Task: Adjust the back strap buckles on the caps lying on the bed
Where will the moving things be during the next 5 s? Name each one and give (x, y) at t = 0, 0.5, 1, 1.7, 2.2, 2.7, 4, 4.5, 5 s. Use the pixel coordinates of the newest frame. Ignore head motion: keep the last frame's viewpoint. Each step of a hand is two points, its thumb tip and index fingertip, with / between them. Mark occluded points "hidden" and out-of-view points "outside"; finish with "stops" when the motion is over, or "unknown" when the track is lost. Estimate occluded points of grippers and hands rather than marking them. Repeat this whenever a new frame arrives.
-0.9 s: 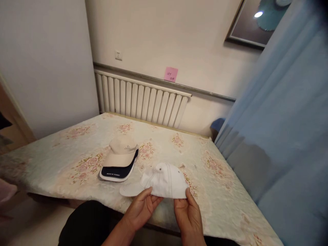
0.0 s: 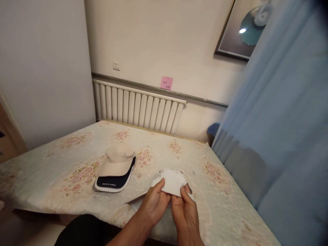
white baseball cap with dark logo: (168, 183) (170, 178) (169, 178) (167, 174) (169, 172) (165, 173) (166, 179) (164, 180) (167, 181)
left hand: (166, 178)/(171, 172) (162, 174)/(167, 167) (172, 187)/(183, 183) (160, 172)/(168, 166) (155, 171)/(160, 164) (158, 174)/(165, 168) (154, 178)/(156, 169) (161, 180)/(160, 173) (155, 180)/(156, 174)
right hand: (180, 185)/(183, 177) (186, 179)/(187, 175) (185, 178)/(184, 176) (186, 179)/(182, 173) (185, 180)/(183, 174) (180, 181)/(178, 174) (181, 180)/(178, 173) (178, 182)/(175, 175) (180, 182)/(178, 174)

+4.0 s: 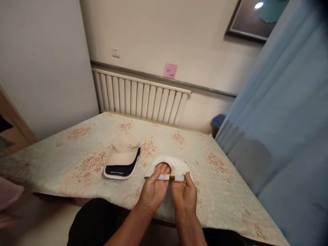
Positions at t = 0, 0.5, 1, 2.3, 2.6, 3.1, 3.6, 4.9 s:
white baseball cap with dark logo: (172, 168) (171, 170) (173, 171) (175, 174) (173, 176) (172, 172) (170, 173) (171, 178)
left hand: (161, 168)/(163, 159) (167, 170)/(167, 162) (162, 169)/(162, 164) (160, 174)/(162, 167) (165, 176)/(169, 170) (160, 173)/(160, 165) (168, 175)/(172, 168) (150, 170)/(158, 167)
right hand: (187, 170)/(184, 163) (184, 171)/(180, 164) (185, 171)/(184, 164) (187, 174)/(187, 166) (181, 177)/(181, 170) (189, 177)/(190, 171) (182, 178)/(182, 170) (202, 184)/(193, 178)

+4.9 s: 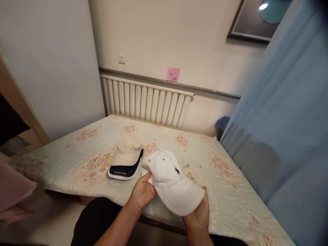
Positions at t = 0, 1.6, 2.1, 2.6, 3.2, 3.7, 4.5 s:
white baseball cap with dark logo: (172, 179) (189, 201) (189, 209) (182, 194) (179, 191) (178, 186) (175, 184)
left hand: (152, 170)/(159, 168) (160, 181)/(174, 185) (163, 191)/(172, 191) (154, 174)/(167, 175) (163, 184)/(168, 179) (168, 184)/(170, 180) (170, 180)/(175, 175)

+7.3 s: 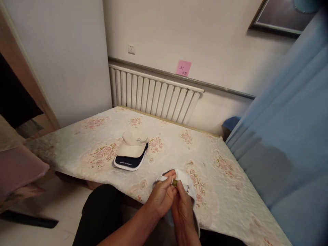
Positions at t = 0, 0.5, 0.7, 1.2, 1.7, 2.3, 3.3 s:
white baseball cap with dark logo: (182, 183) (182, 183) (181, 185) (177, 188) (177, 182) (175, 177) (174, 169)
left hand: (173, 176)/(174, 170) (162, 171)/(171, 173) (162, 172)/(167, 173) (162, 170)/(164, 167) (172, 170)/(173, 165) (163, 167)/(167, 164) (160, 165)/(161, 160)

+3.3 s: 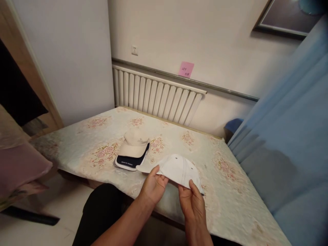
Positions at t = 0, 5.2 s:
white baseball cap with dark logo: (175, 170) (199, 152)
left hand: (161, 166)/(162, 161) (158, 178)/(163, 173)
right hand: (191, 178)/(196, 168) (207, 163)/(208, 163)

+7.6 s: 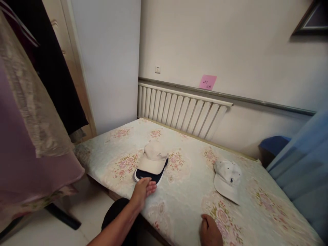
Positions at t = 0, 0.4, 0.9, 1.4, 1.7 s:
beige baseball cap: (154, 158) (154, 158) (155, 155) (171, 150) (181, 162)
left hand: (152, 179)/(152, 180) (149, 171)/(150, 173) (149, 162)/(151, 164) (166, 166)/(165, 165) (177, 178)/(176, 176)

